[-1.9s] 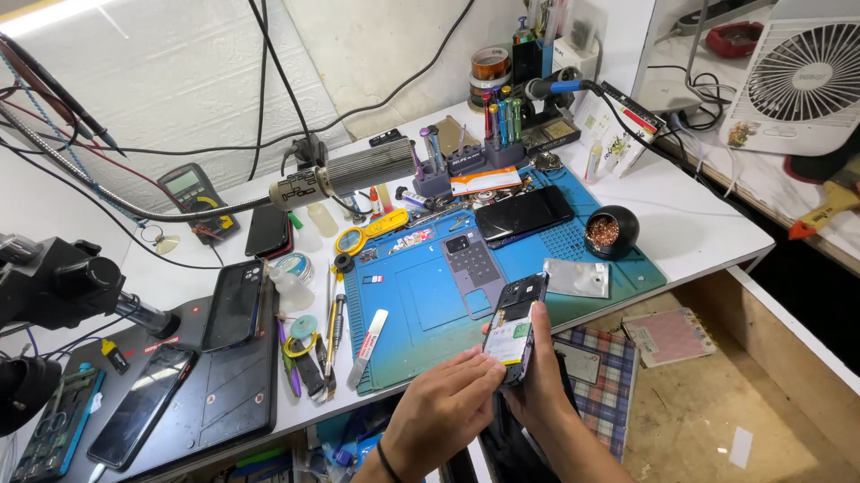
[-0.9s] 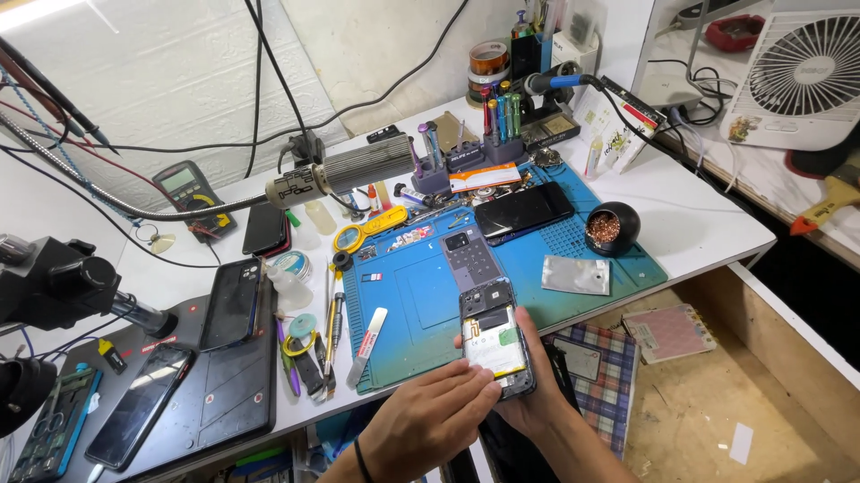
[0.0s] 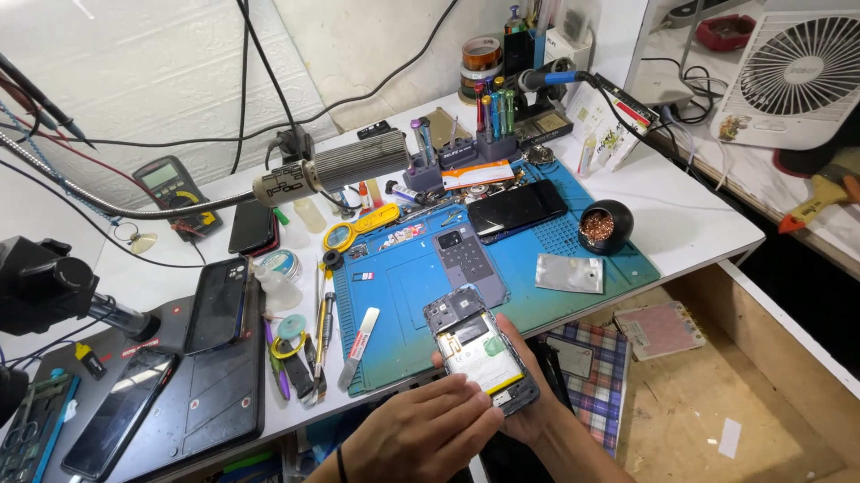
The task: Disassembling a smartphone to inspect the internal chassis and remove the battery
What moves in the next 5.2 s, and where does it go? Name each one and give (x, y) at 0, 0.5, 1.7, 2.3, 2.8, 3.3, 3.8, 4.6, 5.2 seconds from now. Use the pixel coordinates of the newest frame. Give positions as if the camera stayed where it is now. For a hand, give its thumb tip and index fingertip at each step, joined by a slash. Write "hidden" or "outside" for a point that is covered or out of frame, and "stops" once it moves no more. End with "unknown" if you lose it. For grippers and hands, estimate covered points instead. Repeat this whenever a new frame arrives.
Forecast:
opened smartphone with exposed battery: (481, 349) (494, 332) (489, 329) (488, 330) (491, 331) (495, 330) stops
gray precision screwdriver: (325, 327) (325, 327) hidden (434, 396) (461, 397) hidden hidden hidden hidden
left hand: (492, 445)/(496, 422) (337, 342)/(340, 315) (337, 322)/(330, 319) (452, 408)/(388, 349) (464, 407)/(453, 378) (502, 424)/(494, 412) (497, 390)/(479, 380) (490, 381)/(475, 364) (486, 385)/(483, 350)
right hand: (499, 316)/(439, 340) (534, 305)/(466, 303) (524, 307)/(463, 297) (526, 310)/(463, 296) (528, 310)/(468, 294) (532, 313)/(476, 298) (532, 316)/(478, 299) (536, 313)/(478, 299) (537, 311)/(482, 295)

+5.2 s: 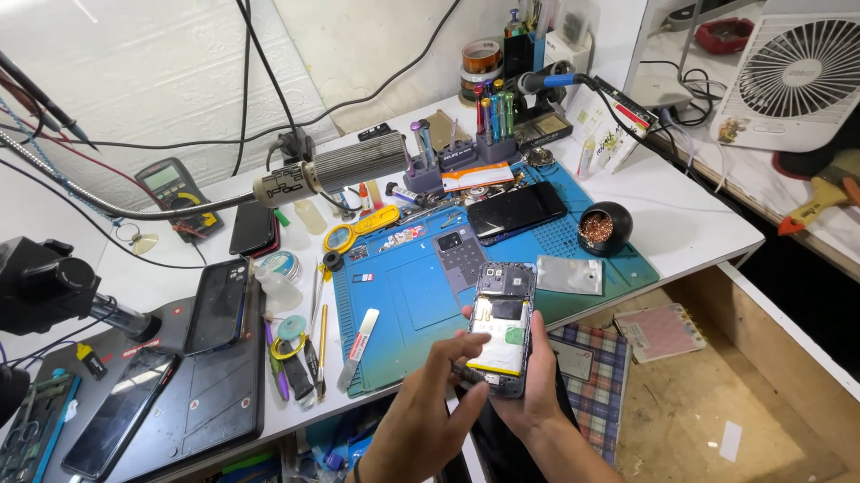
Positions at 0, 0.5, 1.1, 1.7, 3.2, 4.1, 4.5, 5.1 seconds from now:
opened smartphone with exposed battery: (500, 330) (500, 328) (500, 328) (499, 328) (501, 329) (487, 331) stops
gray precision screwdriver: hidden (461, 373) (466, 374) (463, 375) (399, 338) (334, 342) stops
left hand: (486, 385)/(484, 350) (481, 384)/(478, 355) (485, 382)/(479, 352) (484, 379)/(478, 354) (425, 347)/(401, 295) (433, 377)/(431, 354) (472, 413)/(479, 395) (476, 401)/(480, 387)
right hand: (538, 312)/(483, 296) (538, 310)/(481, 294) (539, 309)/(480, 293) (539, 308)/(482, 294) (537, 309)/(484, 293) (518, 311)/(458, 306) stops

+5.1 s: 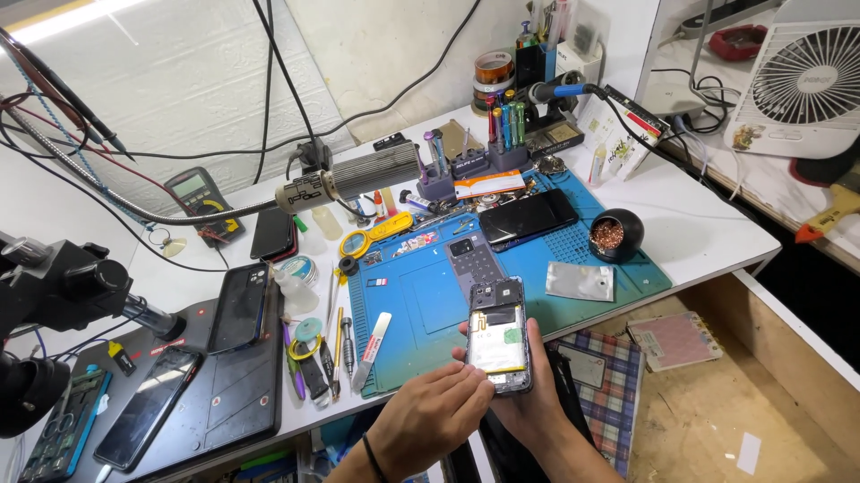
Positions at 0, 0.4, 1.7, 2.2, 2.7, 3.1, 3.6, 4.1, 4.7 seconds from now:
opened smartphone with exposed battery: (499, 337) (504, 334) (475, 354) (467, 371) (488, 388) (472, 360) (476, 344) (483, 333) (491, 340)
left hand: (485, 405)/(489, 390) (493, 402)/(498, 388) (505, 444)/(512, 428) (535, 468)/(566, 426) (497, 421)/(564, 388) (527, 349)/(529, 283) (520, 315)/(517, 269) (511, 288)/(528, 260) (521, 257)/(538, 251)

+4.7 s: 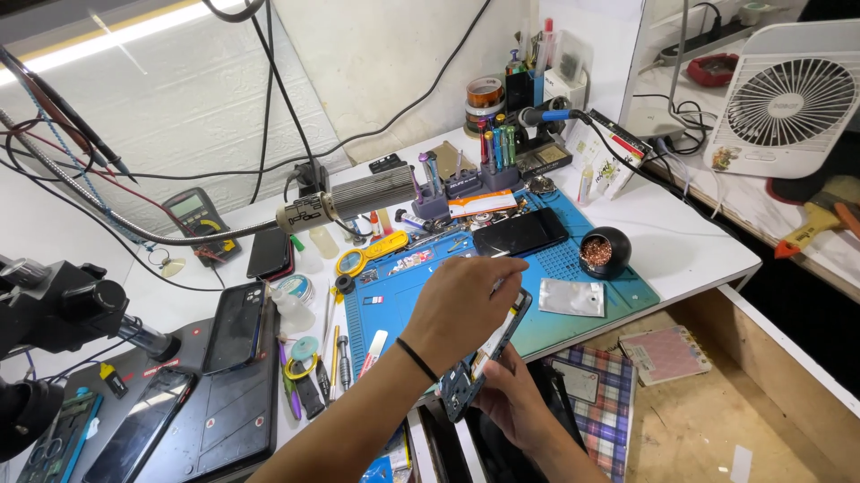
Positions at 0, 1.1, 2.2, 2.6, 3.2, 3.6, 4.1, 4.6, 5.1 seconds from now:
opened smartphone with exposed battery: (484, 356) (503, 360) (497, 330) (490, 339) (491, 346) (486, 342) (484, 336) (477, 330) (478, 327)
left hand: (511, 273)/(527, 267) (498, 307)/(517, 291) (482, 341)/(487, 347) (474, 359)/(495, 349) (429, 349)/(437, 318) (479, 387)/(486, 350) (482, 366)/(491, 348) (466, 357)/(479, 340) (464, 347)/(480, 343)
right hand: (483, 360)/(465, 334) (469, 359)/(473, 345) (472, 354)/(491, 321) (464, 359)/(485, 319) (497, 357)/(478, 326) (484, 369)/(473, 325) (486, 350)/(470, 329) (478, 352)/(476, 317) (465, 364)/(489, 310)

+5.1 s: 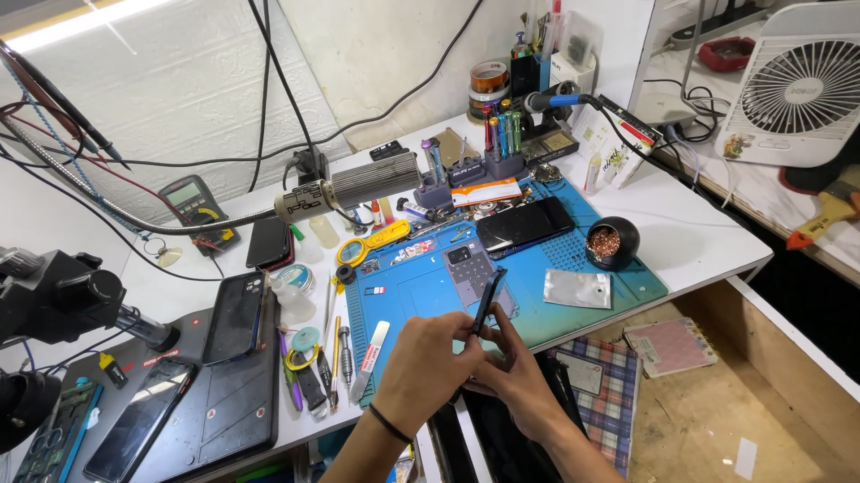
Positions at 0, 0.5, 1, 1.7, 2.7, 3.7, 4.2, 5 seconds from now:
opened smartphone with exposed battery: (481, 319) (494, 328) (503, 332) (516, 341) (502, 368) (476, 392) (481, 387) (504, 345)
left hand: (468, 340)/(484, 336) (481, 357)/(496, 349) (481, 376)/(479, 311) (489, 397)/(439, 331) (413, 375)/(378, 316) (458, 315)/(462, 314) (461, 307)/(467, 309) (461, 346)/(480, 322)
right hand: (468, 357)/(493, 301) (494, 337)/(484, 309) (501, 346)/(492, 307) (547, 342)/(502, 299) (556, 346)/(463, 324) (508, 357)/(429, 363) (514, 349)/(433, 360) (530, 340)/(480, 310)

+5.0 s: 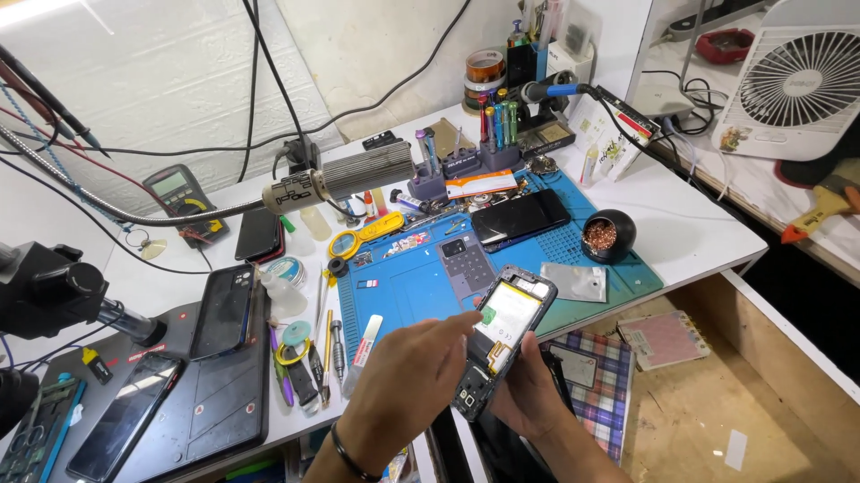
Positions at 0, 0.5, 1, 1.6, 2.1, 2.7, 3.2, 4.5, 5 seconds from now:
opened smartphone with exposed battery: (503, 339) (517, 326) (503, 327) (510, 324) (516, 322) (517, 323) (517, 325) (512, 331) (504, 334)
left hand: (460, 341)/(478, 317) (448, 373)/(455, 343) (488, 386)/(499, 346) (487, 366)/(503, 307) (490, 364)/(503, 304) (479, 377)/(495, 296) (472, 390)/(489, 306) (465, 409)/(464, 299) (454, 410)/(464, 315)
right hand: (529, 335)/(477, 304) (546, 327)/(503, 290) (517, 341)/(493, 299) (518, 339)/(496, 292) (526, 341)/(496, 296) (530, 343)/(493, 301) (532, 342)/(478, 309) (530, 348)/(505, 291) (522, 351)/(497, 298)

